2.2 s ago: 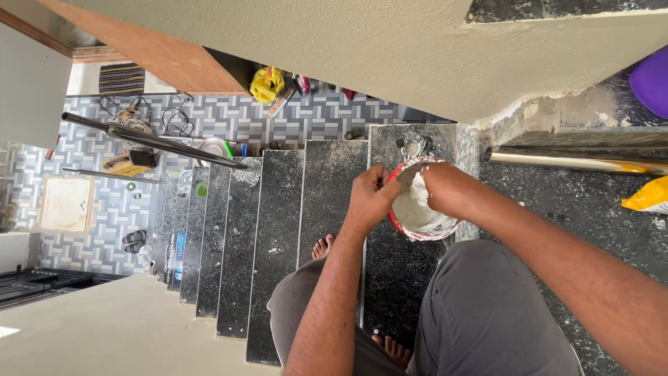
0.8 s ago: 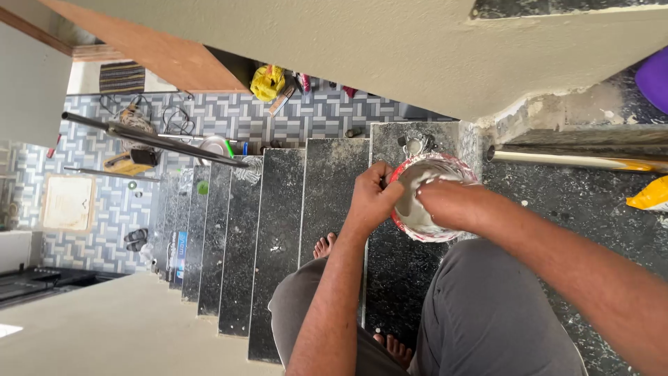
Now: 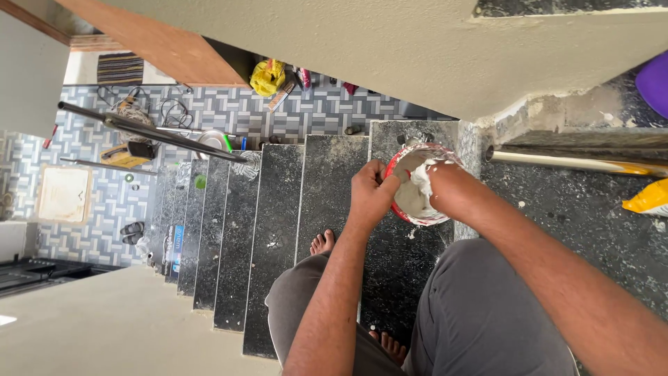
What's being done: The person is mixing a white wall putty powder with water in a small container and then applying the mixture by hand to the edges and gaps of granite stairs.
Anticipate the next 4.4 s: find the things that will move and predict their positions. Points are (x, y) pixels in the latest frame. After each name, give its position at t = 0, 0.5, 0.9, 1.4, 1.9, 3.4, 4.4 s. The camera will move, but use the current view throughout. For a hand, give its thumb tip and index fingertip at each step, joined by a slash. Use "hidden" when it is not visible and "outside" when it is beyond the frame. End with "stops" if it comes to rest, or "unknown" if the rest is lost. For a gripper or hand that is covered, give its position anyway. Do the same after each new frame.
red plastic mug of white putty: (423, 185) (418, 184) (423, 193) (420, 198) (423, 193) (343, 151) (329, 150)
left hand: (392, 179)/(381, 184) (388, 178)/(378, 182) (390, 182)/(381, 185) (393, 184)/(381, 187) (390, 184)/(382, 187) (323, 153)/(318, 161) (313, 155)/(306, 164)
right hand: (436, 198)/(430, 185) (420, 194)/(412, 187) (418, 207)/(410, 199) (411, 220)/(404, 209) (418, 199)/(413, 193) (416, 126)/(406, 132) (418, 145)/(416, 140)

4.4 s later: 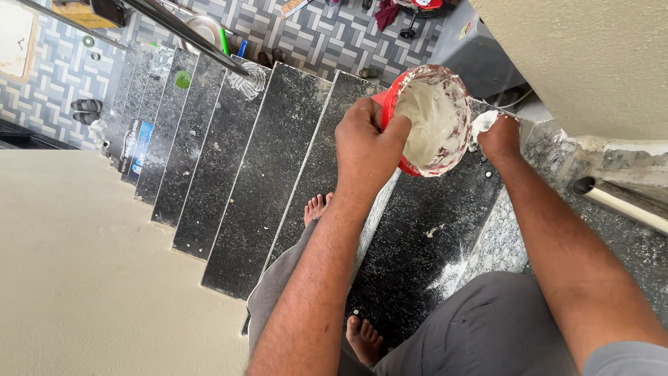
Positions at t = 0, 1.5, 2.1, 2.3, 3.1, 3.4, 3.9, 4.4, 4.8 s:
red plastic mug of white putty: (425, 121) (445, 117) (452, 117) (450, 115) (447, 117) (449, 118) (452, 115) (455, 120) (457, 120)
left hand: (396, 121)/(381, 130) (418, 117)/(398, 127) (425, 115)/(406, 125) (423, 115)/(404, 125) (422, 116)/(405, 125) (425, 117)/(407, 124) (429, 116)/(408, 126) stops
right hand: (481, 131)/(481, 124) (498, 117)/(504, 117) (496, 123)/(494, 124) (499, 127)/(499, 124) (490, 134)/(494, 126) (481, 135)/(485, 126) (482, 154)/(484, 143) (481, 132)/(482, 120) (473, 136)/(472, 124)

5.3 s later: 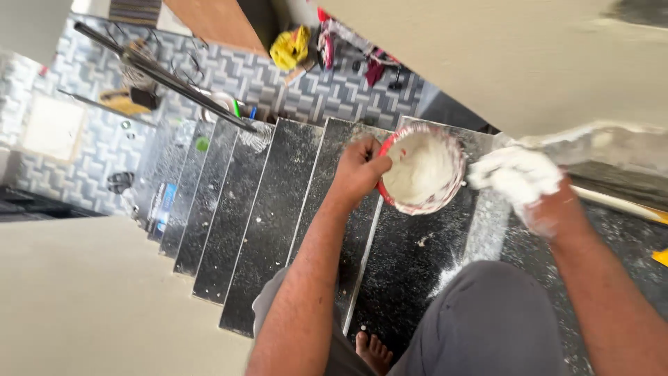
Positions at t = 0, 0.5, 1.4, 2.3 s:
red plastic mug of white putty: (421, 168) (447, 224) hidden outside
left hand: (385, 162)/(374, 163) (413, 194)/(405, 196) unknown
right hand: (497, 178)/(482, 170) (436, 233)/(427, 221) outside outside

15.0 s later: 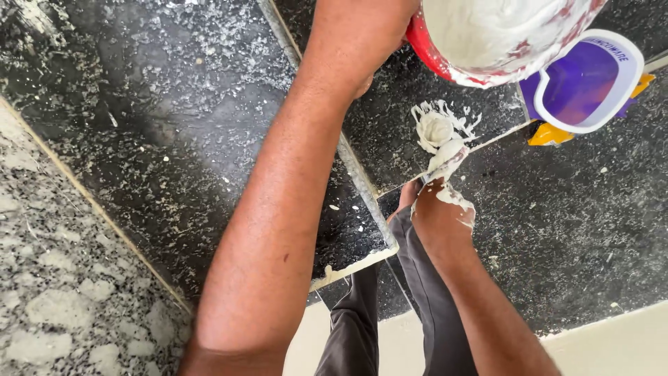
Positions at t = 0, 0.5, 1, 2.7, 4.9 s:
red plastic mug of white putty: (501, 26) (499, 13) outside (510, 7) hidden
right hand: (426, 195)/(432, 193) (447, 187)/(447, 177) (411, 176)/(452, 127) (456, 167)/(407, 141) (403, 140)/(413, 83)

